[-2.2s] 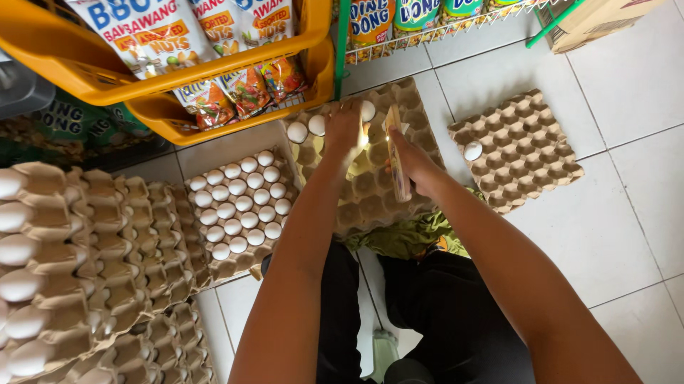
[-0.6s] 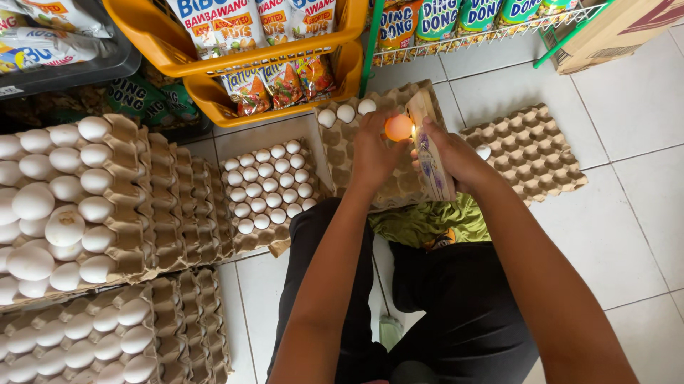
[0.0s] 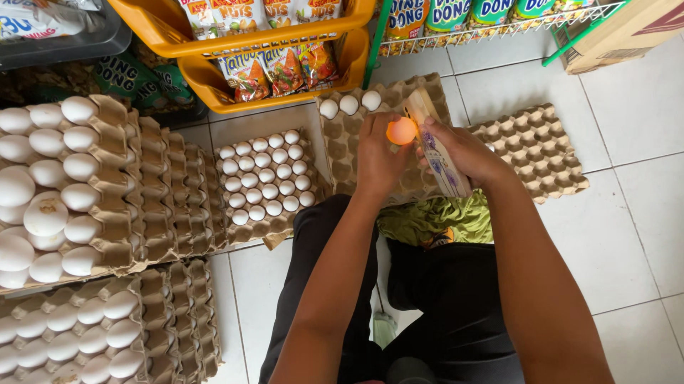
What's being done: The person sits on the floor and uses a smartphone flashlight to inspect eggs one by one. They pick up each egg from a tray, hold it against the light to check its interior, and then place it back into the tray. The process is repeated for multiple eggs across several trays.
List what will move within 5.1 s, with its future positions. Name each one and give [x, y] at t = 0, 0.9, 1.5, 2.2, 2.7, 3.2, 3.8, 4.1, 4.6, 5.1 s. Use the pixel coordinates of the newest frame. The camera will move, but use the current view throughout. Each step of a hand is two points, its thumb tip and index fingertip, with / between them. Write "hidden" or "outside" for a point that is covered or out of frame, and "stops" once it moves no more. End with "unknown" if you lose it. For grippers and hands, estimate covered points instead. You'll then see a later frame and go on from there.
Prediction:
smartphone in floral case: [437, 144] [400, 153] [314, 198] [316, 212] [311, 212] [347, 162] [412, 129] [412, 132] [421, 117] [445, 121]
white egg: [402, 130] [351, 132] [289, 203] [304, 219] [302, 219] hidden hidden hidden hidden hidden
white egg: [371, 100] [371, 100] [371, 100] [371, 100] [371, 100] [371, 100] [371, 100] [376, 105] [385, 92] [401, 108]
left hand: [411, 142]/[397, 117] [357, 146]/[342, 118] [292, 209]/[278, 197] [303, 221]/[294, 211] [297, 223]/[283, 210] [301, 167]/[284, 154] [376, 111]/[373, 93] [370, 117]/[376, 94] [390, 104]/[383, 76] [414, 122]/[399, 88]
right hand: [430, 117]/[417, 141] [395, 129]/[385, 147] [297, 185]/[304, 198] [297, 203]/[308, 211] [293, 202]/[300, 211] [335, 141]/[334, 155] [404, 111]/[402, 131] [405, 111]/[402, 128] [417, 95]/[413, 111] [441, 103]/[425, 122]

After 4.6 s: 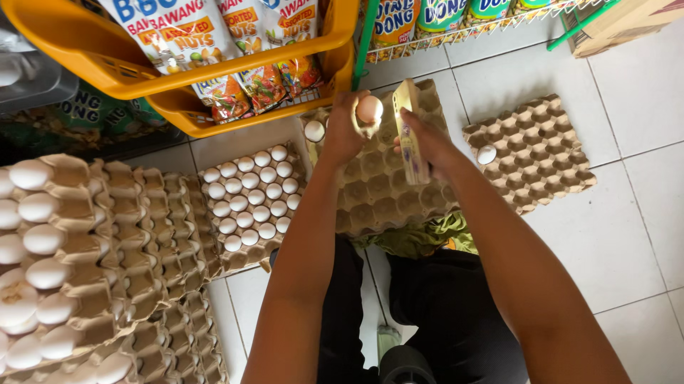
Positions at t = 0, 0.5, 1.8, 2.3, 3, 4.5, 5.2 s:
smartphone in floral case: [410, 132] [436, 145] [459, 161] [411, 166] [283, 232] [281, 236] [373, 153]
white egg: [369, 109] [385, 138] [412, 152] [334, 145] [250, 238] [262, 257] [262, 257]
left hand: [376, 121]/[366, 92] [400, 152]/[381, 117] [424, 167]/[404, 134] [356, 150]/[322, 120] [263, 240]/[244, 229] [249, 244]/[235, 241] [334, 121]/[314, 101]
right hand: [404, 112]/[402, 123] [429, 128]/[414, 144] [450, 150]/[439, 148] [398, 150]/[391, 155] [262, 231]/[273, 237] [261, 236]/[270, 242] [355, 143]/[360, 149]

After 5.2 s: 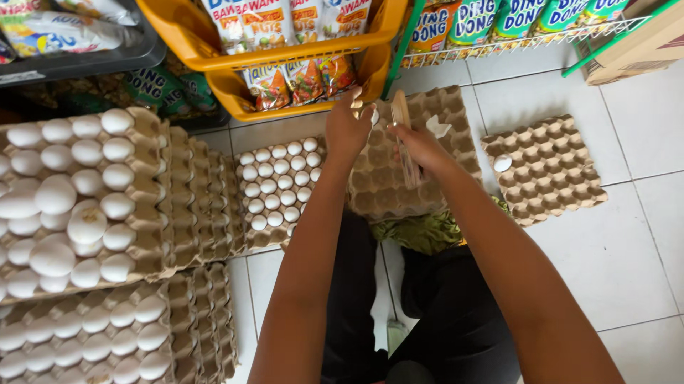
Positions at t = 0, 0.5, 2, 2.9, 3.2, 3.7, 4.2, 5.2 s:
smartphone in floral case: [405, 139] [407, 138] [463, 133] [474, 130] [479, 130] [485, 129] stops
white egg: [372, 116] [374, 117] [427, 113] [425, 109] [432, 106] [447, 107] stops
left hand: [374, 106]/[358, 88] [370, 129]/[373, 105] [436, 132]/[425, 96] [435, 112]/[415, 100] [435, 114]/[424, 96] [452, 123]/[440, 94] stops
right hand: [391, 127]/[393, 136] [396, 125]/[399, 133] [459, 113]/[442, 131] [467, 111]/[455, 130] [473, 109]/[463, 124] stops

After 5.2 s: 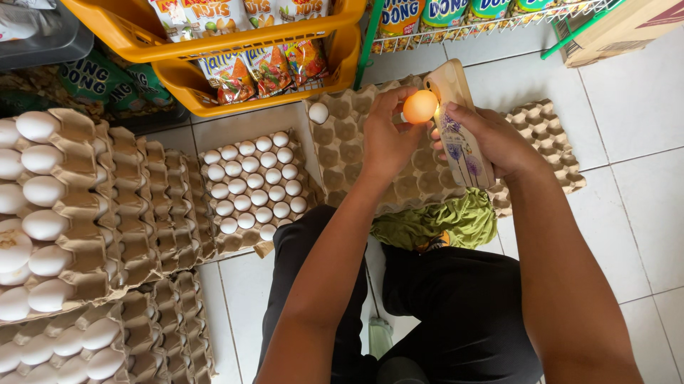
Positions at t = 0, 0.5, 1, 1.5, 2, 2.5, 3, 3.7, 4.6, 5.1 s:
smartphone in floral case: [460, 125] [430, 128] [294, 190] [285, 237] [281, 239] [276, 228] [345, 145] [375, 141] [411, 126] [444, 136]
white egg: [420, 106] [367, 98] [230, 208] [259, 239] [265, 236] [251, 239] stops
white egg: [317, 112] [317, 112] [317, 112] [317, 112] [317, 112] [317, 112] [317, 112] [325, 117] [359, 103] [399, 112]
left hand: [427, 123]/[414, 89] [384, 109]/[356, 76] [242, 214]/[221, 202] [269, 242]/[251, 238] [272, 238]/[256, 236] [251, 234]/[233, 233] [281, 127]/[263, 112] [327, 121]/[323, 107] [369, 119]/[352, 82] [413, 130]/[394, 95]
right hand: [451, 104]/[439, 117] [426, 101]/[411, 116] [278, 191]/[283, 189] [277, 251]/[277, 232] [274, 253]/[275, 232] [263, 239]/[268, 228] [329, 148]/[331, 146] [360, 145]/[364, 138] [399, 134]/[398, 128] [429, 149]/[421, 132]

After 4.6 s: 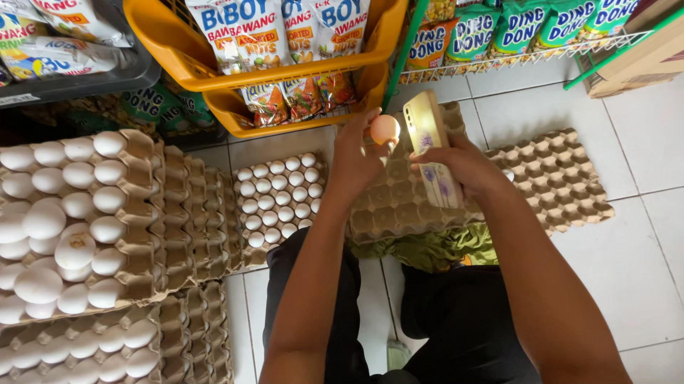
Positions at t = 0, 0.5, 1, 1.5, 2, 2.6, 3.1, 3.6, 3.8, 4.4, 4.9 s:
smartphone in floral case: [432, 150] [463, 161] [466, 162] [468, 160] [471, 158] [473, 160] [472, 161] [456, 162] [413, 170] [284, 225] [291, 250]
white egg: [384, 129] [421, 139] [429, 140] [416, 138] [425, 135] [434, 136] [434, 138] [408, 131] [337, 137] [245, 238] [260, 254]
left hand: [392, 143]/[377, 109] [434, 155]/[416, 123] [438, 158]/[427, 124] [421, 139]/[409, 127] [434, 153]/[420, 120] [444, 153]/[430, 120] [442, 154]/[431, 122] [421, 141]/[404, 110] [351, 150]/[328, 122] [256, 240]/[236, 233] [272, 253]/[257, 252]
right hand: [420, 157]/[419, 152] [448, 173]/[441, 156] [454, 175]/[446, 157] [453, 170]/[452, 149] [457, 168]/[457, 150] [456, 174]/[455, 154] [455, 174]/[454, 156] [442, 173]/[438, 157] [400, 179]/[398, 167] [274, 239]/[277, 229] [282, 261]/[284, 245]

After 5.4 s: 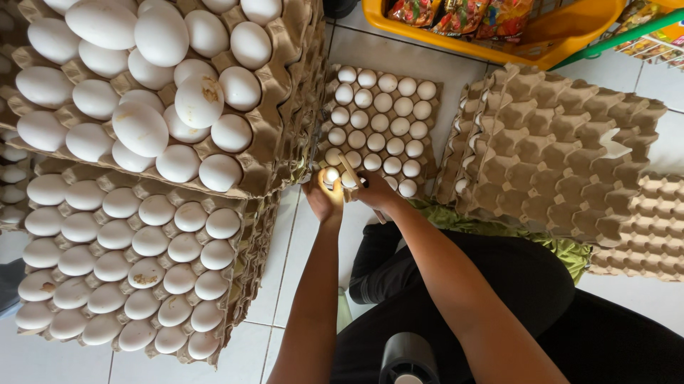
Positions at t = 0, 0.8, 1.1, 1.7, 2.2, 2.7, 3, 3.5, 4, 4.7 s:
smartphone in floral case: [358, 187] [404, 179] [523, 181] [612, 210] [614, 208] [626, 208] [629, 210] [612, 208] [636, 207] outside
brown cardboard egg tray: [563, 155] [563, 155] [563, 155] [563, 155] [563, 155] [563, 155] [563, 155] [568, 154] [581, 159] [562, 142]
left hand: [337, 178]/[324, 168] [356, 168]/[341, 151] [467, 150]/[454, 124] [565, 177]/[576, 150] [541, 168]/[548, 161] [542, 168]/[544, 164] [561, 171]/[564, 147] [490, 168]/[470, 177] [518, 170]/[492, 181] [453, 163]/[438, 161]
right hand: [352, 198]/[353, 176] [393, 187]/[392, 179] [511, 183]/[509, 167] [599, 203]/[596, 200] [600, 204]/[594, 201] [613, 203]/[607, 200] [616, 205]/[610, 199] [598, 205]/[593, 201] [626, 203]/[620, 193] [671, 204]/[666, 183]

